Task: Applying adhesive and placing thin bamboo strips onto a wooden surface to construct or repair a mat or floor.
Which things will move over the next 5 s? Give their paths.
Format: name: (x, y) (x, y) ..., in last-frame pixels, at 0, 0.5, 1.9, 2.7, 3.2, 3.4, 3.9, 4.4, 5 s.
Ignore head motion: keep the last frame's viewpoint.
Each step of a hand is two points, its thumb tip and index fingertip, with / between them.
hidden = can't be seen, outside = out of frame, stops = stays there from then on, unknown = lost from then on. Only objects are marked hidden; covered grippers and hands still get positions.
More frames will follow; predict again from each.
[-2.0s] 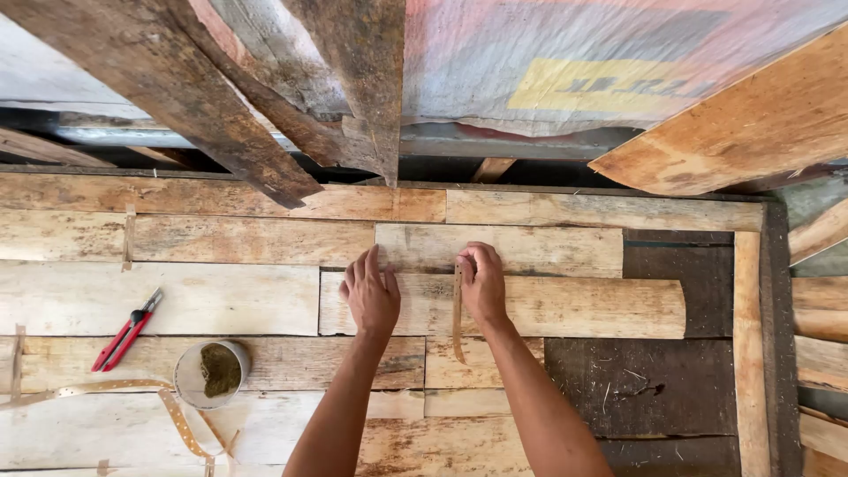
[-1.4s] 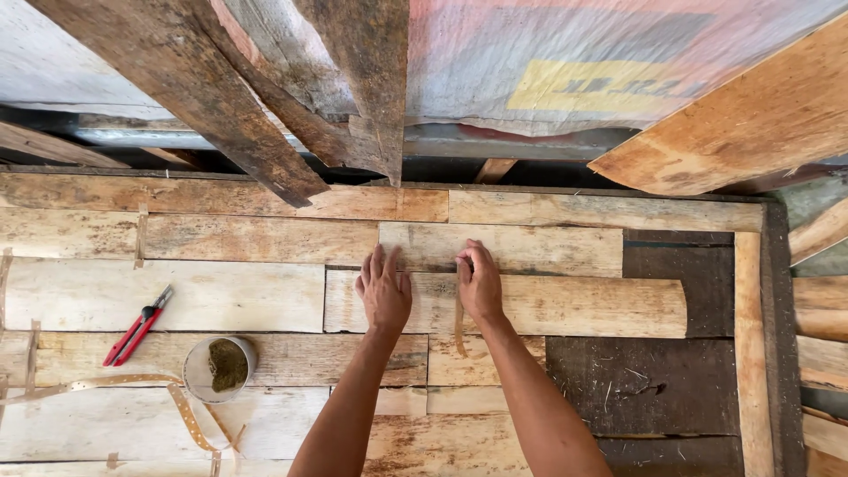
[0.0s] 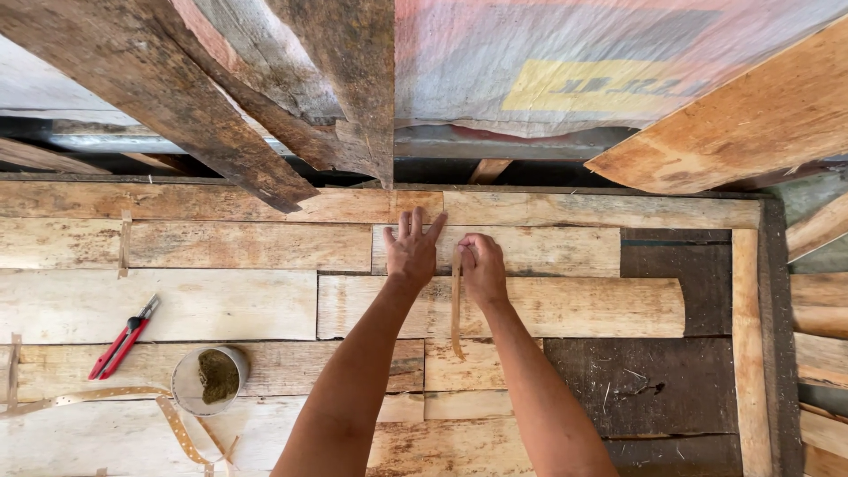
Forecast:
brown paper tape strip: (456, 303) (448, 254) stops
left hand: (423, 253)/(442, 210) (419, 243)/(441, 216) (429, 241)/(444, 215) (431, 240)/(445, 215) (430, 241)/(443, 216) (429, 241)/(442, 215) (433, 245)/(443, 227) stops
right hand: (463, 248)/(464, 243) (451, 199)/(453, 200) (445, 195)/(451, 196) (445, 193)/(464, 195) (443, 200)/(467, 197) (443, 203)/(466, 196) (444, 206)/(467, 197) (445, 217)/(461, 200) (453, 223)/(461, 209)

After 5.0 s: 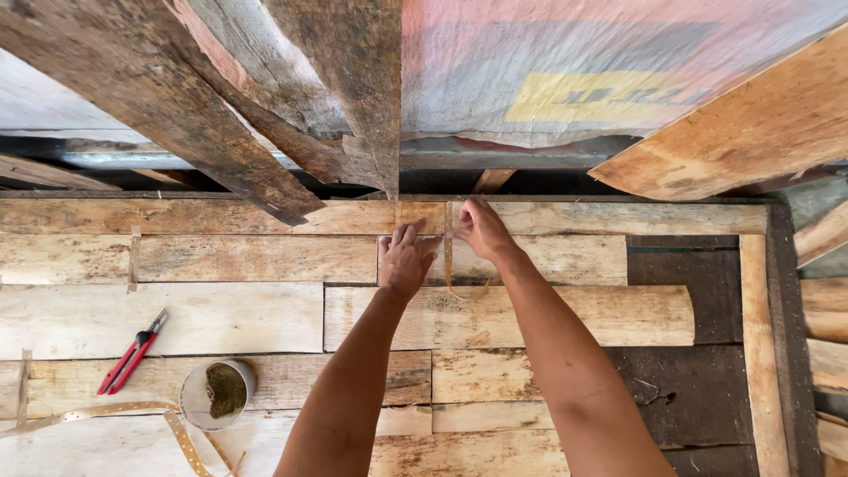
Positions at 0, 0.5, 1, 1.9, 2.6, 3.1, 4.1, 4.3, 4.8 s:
brown paper tape strip: (448, 260) (447, 257) (447, 256) (444, 257) (442, 261) (421, 279) (376, 318) stops
left hand: (433, 258)/(439, 239) (431, 257)/(438, 238) (432, 256)/(435, 235) (447, 280)/(440, 290) (444, 282)/(441, 292) (503, 307)/(490, 301) (376, 342)/(374, 340) stops
right hand: (454, 234)/(462, 220) (442, 215)/(466, 213) (445, 211)/(467, 210) (436, 246)/(457, 216) (435, 245)/(456, 215) (438, 245)/(457, 212) (419, 317)/(435, 272) stops

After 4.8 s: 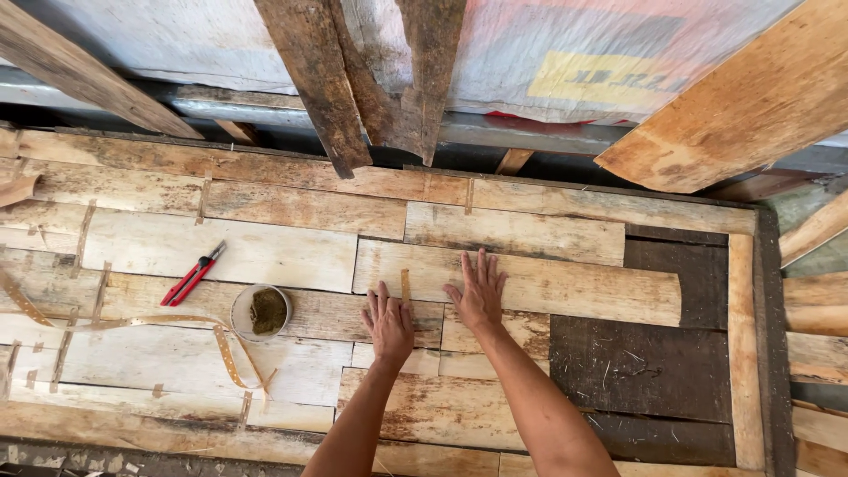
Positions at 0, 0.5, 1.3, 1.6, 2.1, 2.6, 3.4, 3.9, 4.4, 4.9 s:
brown paper tape strip: (405, 285) (404, 284) (408, 286) (405, 286) (378, 283) (381, 282) (363, 281) (356, 297) (375, 316) (336, 313)
left hand: (405, 303)/(402, 306) (405, 303)/(401, 305) (405, 305)/(400, 303) (402, 304)/(398, 305) (374, 300)/(368, 300) (373, 299)/(370, 299) (362, 295)/(360, 296) (355, 316)/(354, 322) (368, 341)/(365, 345) (326, 344)/(332, 353)
right hand: (443, 287)/(465, 251) (444, 286)/(464, 252) (446, 286)/(466, 252) (446, 287)/(464, 253) (448, 287)/(466, 254) (442, 286)/(468, 254) (442, 286)/(469, 254) (449, 285)/(456, 256) (375, 337)/(375, 336) (334, 322)/(339, 321)

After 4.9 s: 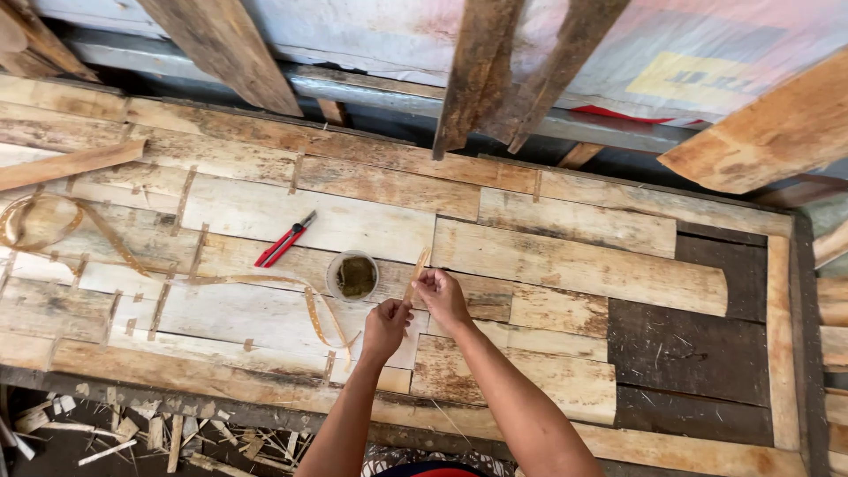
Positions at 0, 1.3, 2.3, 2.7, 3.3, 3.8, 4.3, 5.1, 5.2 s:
brown paper tape strip: (416, 276) (443, 281) (481, 257) stops
left hand: (408, 302)/(410, 311) (429, 307)/(423, 318) (477, 285)/(482, 295) stops
right hand: (414, 283)/(418, 284) (466, 248)/(465, 251) (486, 226)/(489, 226) (484, 224)/(488, 224) (484, 225)/(487, 224) (482, 226)/(487, 226) (481, 226)/(491, 222) (475, 237)/(488, 220) (473, 239)/(488, 218)

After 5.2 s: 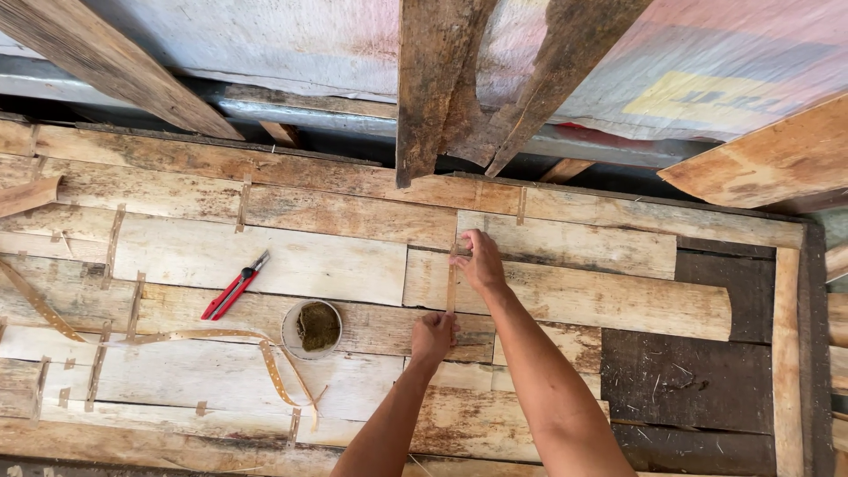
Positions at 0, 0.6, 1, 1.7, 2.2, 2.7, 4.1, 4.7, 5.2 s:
brown paper tape strip: (452, 281) (463, 296) (470, 306) (478, 312) (477, 309) (465, 306) (396, 380) (319, 336) (328, 332)
left hand: (450, 310)/(457, 323) (504, 341)/(499, 337) (456, 319)/(453, 314) (456, 319)/(451, 316) (456, 320)/(451, 315) (446, 317)/(443, 318) (391, 401)/(388, 404) (311, 365)/(316, 374) (314, 357)/(320, 368)
right hand: (448, 261)/(463, 237) (450, 260)/(468, 242) (449, 264)/(467, 245) (454, 259)/(473, 249) (453, 248)/(471, 245) (450, 262)/(464, 245) (404, 367)/(406, 361) (333, 325)/(351, 300) (325, 333)/(363, 296)

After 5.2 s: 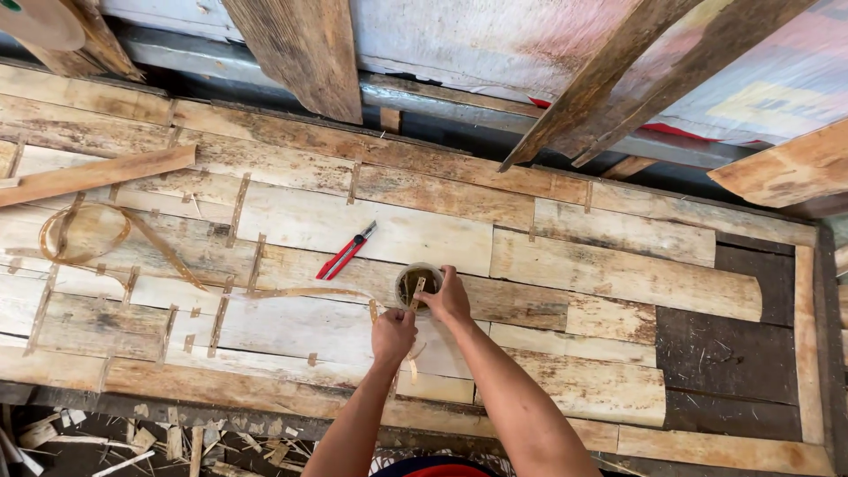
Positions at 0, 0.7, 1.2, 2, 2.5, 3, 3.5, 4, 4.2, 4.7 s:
brown paper tape strip: (417, 293) (426, 309) (481, 302) (516, 296) (528, 265) (536, 226) stops
left hand: (410, 311)/(412, 323) (420, 324)/(420, 334) (467, 322)/(467, 333) (505, 313)/(503, 323) (519, 283)/(517, 295) (534, 248)/(536, 257) (534, 239)/(536, 248) stops
right hand: (414, 295)/(444, 265) (424, 274)/(448, 270) (512, 273)/(497, 280) (528, 279)/(528, 281) (535, 254)/(536, 255) (543, 209)/(546, 207) (538, 202)/(542, 204) stops

